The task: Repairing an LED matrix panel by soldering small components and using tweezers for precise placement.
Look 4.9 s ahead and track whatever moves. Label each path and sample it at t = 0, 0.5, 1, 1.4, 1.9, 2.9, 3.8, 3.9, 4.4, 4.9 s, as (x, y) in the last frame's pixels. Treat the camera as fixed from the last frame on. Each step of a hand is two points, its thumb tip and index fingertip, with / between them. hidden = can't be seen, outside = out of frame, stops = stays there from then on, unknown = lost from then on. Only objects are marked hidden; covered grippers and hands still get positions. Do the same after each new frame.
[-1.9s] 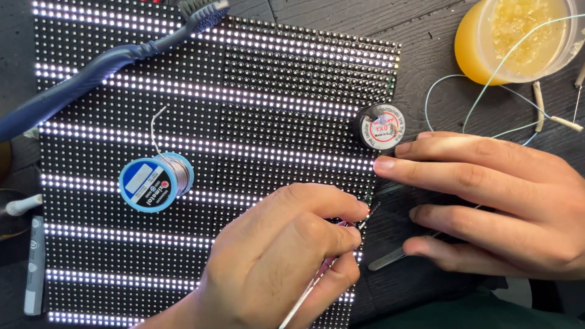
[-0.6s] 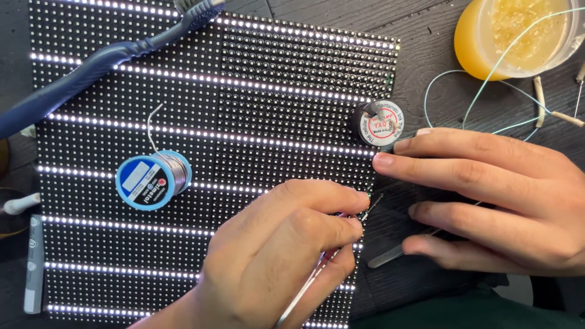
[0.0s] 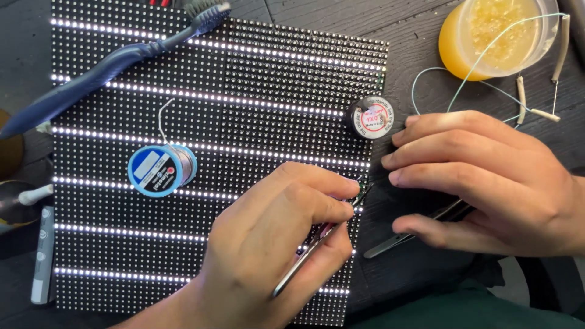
dark curved-tip tweezers: (318, 241) (320, 239) (320, 236) (321, 234) (343, 267) (343, 284) (330, 221) (329, 221) stops
left hand: (344, 218)/(340, 218) (350, 220)/(345, 217) (347, 214)/(339, 217) (346, 217)/(341, 216) (367, 248)/(366, 246) (389, 251)/(390, 242) (352, 207)/(355, 203) (352, 202)/(356, 201) (351, 200)/(350, 196) (349, 197)/(349, 201)
right hand: (399, 228)/(396, 174) (398, 224)/(399, 173) (396, 221)/(397, 171) (395, 218)/(396, 170) (396, 233)/(392, 176) (462, 223)/(479, 186) (421, 244)/(472, 202) (427, 263)/(455, 194) (412, 257)/(436, 190) (405, 224)/(439, 192)

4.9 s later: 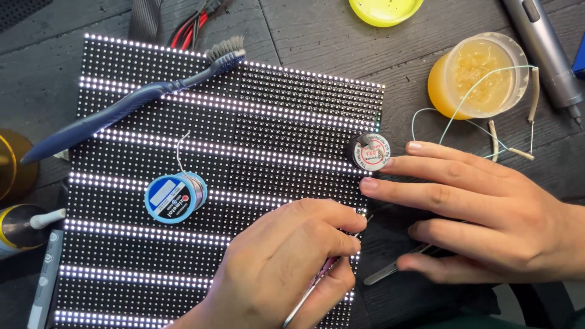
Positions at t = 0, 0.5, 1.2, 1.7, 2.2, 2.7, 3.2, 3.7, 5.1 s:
dark curved-tip tweezers: (324, 271) (324, 270) (324, 271) (324, 272) (322, 273) (325, 270) (322, 269) (324, 264) outside
left hand: (346, 246)/(347, 251) (347, 249)/(344, 249) (343, 247)/(347, 249) (344, 248)/(346, 249) (344, 247)/(343, 252) (347, 250)/(347, 250) (346, 251)/(346, 249) (344, 253)/(345, 249) (409, 314)/(408, 309)
right hand: (399, 270)/(429, 238) (400, 255)/(427, 235) (399, 252)/(423, 235) (397, 254)/(423, 235) (399, 255)/(420, 235) (397, 255)/(419, 234) (399, 254)/(415, 232) (397, 256)/(415, 234) (464, 291)/(498, 264)

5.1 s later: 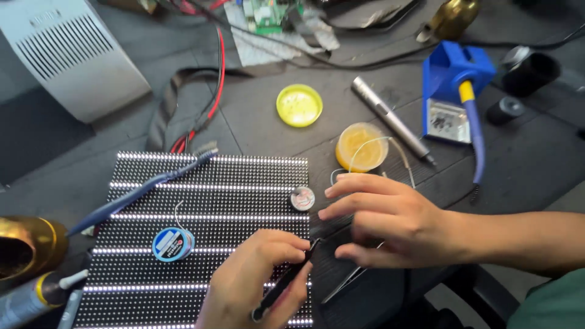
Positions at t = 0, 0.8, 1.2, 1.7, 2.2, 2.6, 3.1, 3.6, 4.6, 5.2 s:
dark curved-tip tweezers: (286, 278) (307, 315) (291, 298) (280, 275) (265, 265) (271, 260) (271, 256) (269, 254) stops
left hand: (308, 268)/(303, 261) (325, 299)/(329, 290) (316, 277)/(318, 270) (297, 270)/(308, 258) (283, 253)/(291, 242) (280, 256)/(287, 246) (281, 249)/(283, 240) (281, 249)/(280, 241) (278, 249)/(277, 244) (281, 252)/(278, 245)
right hand: (340, 254)/(356, 238) (360, 280)/(364, 256) (360, 249)/(356, 230) (355, 262)/(373, 240) (343, 247)/(326, 225) (337, 270)/(353, 238) (331, 253)/(364, 234) (328, 240)/(353, 236) (323, 247)/(344, 236) (323, 246)/(343, 236)

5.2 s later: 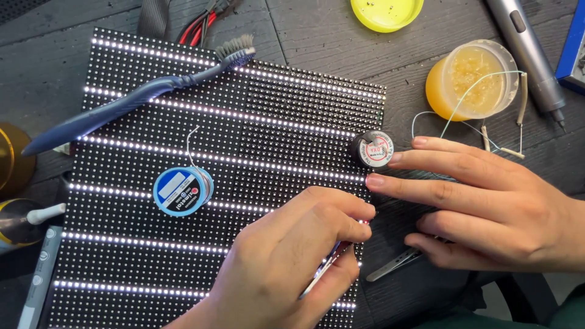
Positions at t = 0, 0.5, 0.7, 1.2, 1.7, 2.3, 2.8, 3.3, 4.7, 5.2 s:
dark curved-tip tweezers: (333, 256) (331, 257) (331, 257) (332, 257) (337, 257) (341, 275) (343, 178) (341, 226) hidden hidden
blue and yellow soldering iron: outside outside outside outside outside outside outside outside (362, 221) (243, 173)
left hand: (354, 248)/(355, 241) (352, 246)/(357, 244) (351, 248)/(358, 244) (353, 248)/(360, 245) (362, 255)/(366, 245) (402, 305)/(411, 285) (311, 233)/(378, 194) (326, 249)/(317, 279) unknown
right hand: (411, 241)/(438, 228) (411, 246)/(438, 230) (410, 246)/(438, 230) (410, 251)/(442, 231) (437, 232)/(436, 217) (552, 292)/(514, 239) unknown

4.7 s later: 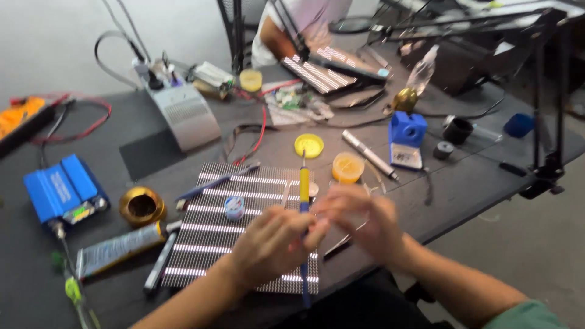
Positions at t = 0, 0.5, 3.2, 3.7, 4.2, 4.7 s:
dark curved-tip tweezers: (286, 195) hidden (366, 206) (345, 245) stops
blue and yellow soldering iron: (304, 207) (259, 181) (321, 262) (298, 219) (305, 205) (310, 202)
left hand: (304, 230)/(322, 224) (260, 193)/(258, 187) (298, 210)/(303, 214) (266, 218)/(268, 207) (273, 241)/(265, 230) (277, 241)/(270, 227)
right hand: (328, 218)/(325, 207) (279, 211)/(279, 207) (337, 197)/(330, 197) (339, 226)/(334, 209) (194, 173)/(179, 169) (78, 209)/(62, 227)

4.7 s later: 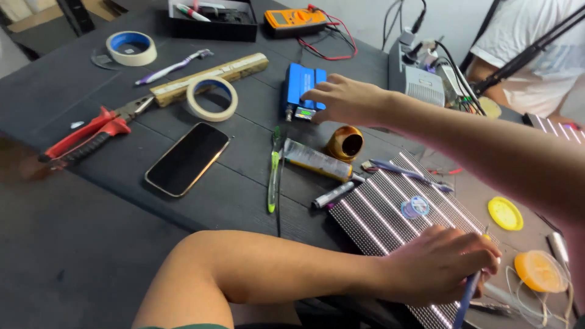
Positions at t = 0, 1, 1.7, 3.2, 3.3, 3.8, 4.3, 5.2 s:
blue and yellow soldering iron: (478, 265) (532, 258) (403, 152) (488, 218) (483, 218) (477, 226) stops
blue spool of solder wire: (415, 207) (415, 207) (415, 207) (518, 310) (519, 311) (526, 319) (521, 319) (519, 319)
left hand: (480, 282)/(492, 267) (533, 265)/(560, 253) (414, 151)/(406, 155) (485, 216)/(488, 220) (480, 217)/(484, 221) (473, 218)/(475, 226) (478, 215)/(479, 224) (477, 213)/(475, 225)
right hand: (329, 117)/(313, 120) outside outside (546, 296)/(542, 271) (540, 292)/(542, 273) (533, 284)/(540, 278) (527, 282)/(535, 276) (527, 282)/(531, 277)

